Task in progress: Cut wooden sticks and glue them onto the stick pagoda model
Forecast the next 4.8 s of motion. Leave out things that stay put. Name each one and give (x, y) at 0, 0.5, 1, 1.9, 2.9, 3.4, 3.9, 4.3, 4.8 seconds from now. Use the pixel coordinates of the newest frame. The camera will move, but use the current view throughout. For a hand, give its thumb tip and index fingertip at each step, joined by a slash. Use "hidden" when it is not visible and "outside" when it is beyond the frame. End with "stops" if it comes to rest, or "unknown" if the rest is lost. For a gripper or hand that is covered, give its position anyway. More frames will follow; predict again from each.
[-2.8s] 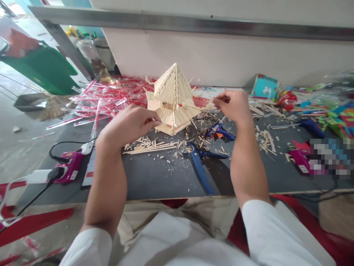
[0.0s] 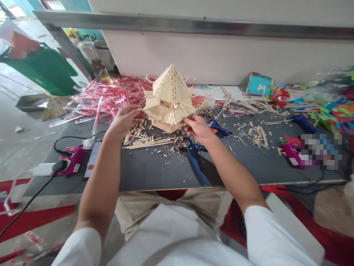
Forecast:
blue cutting pliers: (194, 155) (194, 155) (194, 155) (197, 145) (183, 144) (183, 143) (183, 144) (190, 140) (182, 146)
left hand: (141, 111)/(141, 109) (144, 121)/(143, 115) (159, 152)/(161, 152) (179, 135)/(179, 133) (177, 133)/(174, 137) (176, 133)/(175, 136) (173, 134)/(173, 137) (172, 134)/(172, 136) (175, 134)/(170, 138)
right hand: (179, 117)/(185, 120) (179, 118)/(182, 121) (193, 150)/(195, 144) (197, 153)/(196, 150) (183, 154)/(181, 155) (183, 152)/(183, 159) (182, 153)/(183, 158) (190, 149)/(188, 152) (182, 155)/(182, 156)

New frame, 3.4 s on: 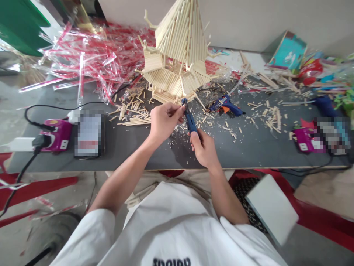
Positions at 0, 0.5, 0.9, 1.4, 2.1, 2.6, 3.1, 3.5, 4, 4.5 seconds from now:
blue cutting pliers: (191, 121) (190, 122) (200, 118) (189, 124) (187, 123) (189, 122) stops
right hand: (192, 132)/(189, 139) (191, 133)/(189, 138) (201, 129)/(196, 132) (191, 135)/(188, 136) (190, 135)/(187, 136) (191, 135)/(188, 136) (189, 134)/(188, 136) (189, 133)/(188, 136) (190, 132)/(190, 141) (191, 131)/(192, 140)

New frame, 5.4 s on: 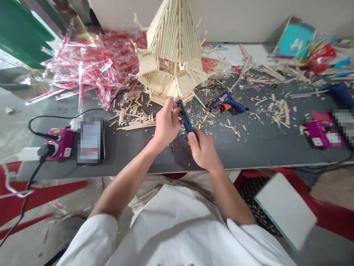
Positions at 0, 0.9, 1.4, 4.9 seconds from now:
blue cutting pliers: (186, 121) (187, 122) (188, 122) (204, 135)
short wooden stick piece: (178, 106) hidden hidden (186, 67)
left hand: (178, 108)/(180, 111) (180, 107)/(179, 114) (181, 108)/(178, 115) (183, 72)/(177, 81)

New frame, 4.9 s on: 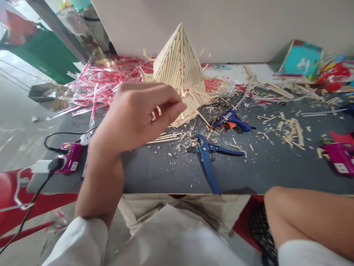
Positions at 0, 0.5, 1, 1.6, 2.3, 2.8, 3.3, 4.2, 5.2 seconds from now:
blue hot glue gun: (231, 120) (231, 118) (292, 38) (276, 29) (272, 32) (273, 31) (250, 78) (223, 119) (223, 119)
short wooden stick piece: (184, 103) (171, 83) (161, 68) (169, 76) (168, 77) (169, 79) (169, 79) (186, 84) (199, 78)
left hand: (182, 109)/(176, 114) (161, 69)/(155, 90) (158, 74)/(157, 71) (166, 82)/(167, 74) (164, 84)/(168, 74) (166, 81)/(168, 78) (162, 79)/(168, 77) (181, 87)/(182, 87) (196, 78)/(196, 82)

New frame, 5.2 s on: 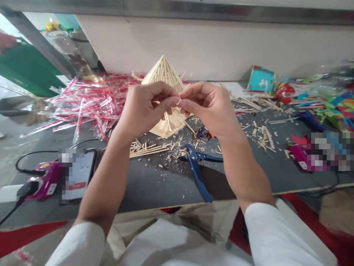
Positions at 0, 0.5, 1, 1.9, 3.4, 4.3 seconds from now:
short wooden stick piece: (180, 99) (177, 97) (211, 76) (203, 84) (196, 89) (194, 93)
left hand: (177, 99)/(178, 102) (173, 96)/(174, 98) (161, 89)/(158, 92) (163, 93)/(161, 94) (165, 97)/(164, 98) (166, 97)/(163, 98)
right hand: (175, 103)/(182, 97) (176, 96)/(180, 97) (211, 76)/(208, 84) (200, 83)/(205, 84) (195, 91)/(197, 88) (191, 97)/(195, 95)

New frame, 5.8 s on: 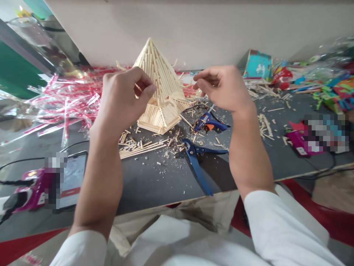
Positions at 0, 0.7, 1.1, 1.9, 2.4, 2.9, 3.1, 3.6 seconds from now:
right hand: (193, 83)/(193, 84) (185, 81)/(189, 85) (184, 82)/(188, 86) (181, 82)/(189, 88) (190, 77)/(192, 89) (183, 83)/(189, 86) (182, 82)/(189, 87) (184, 86)/(191, 87)

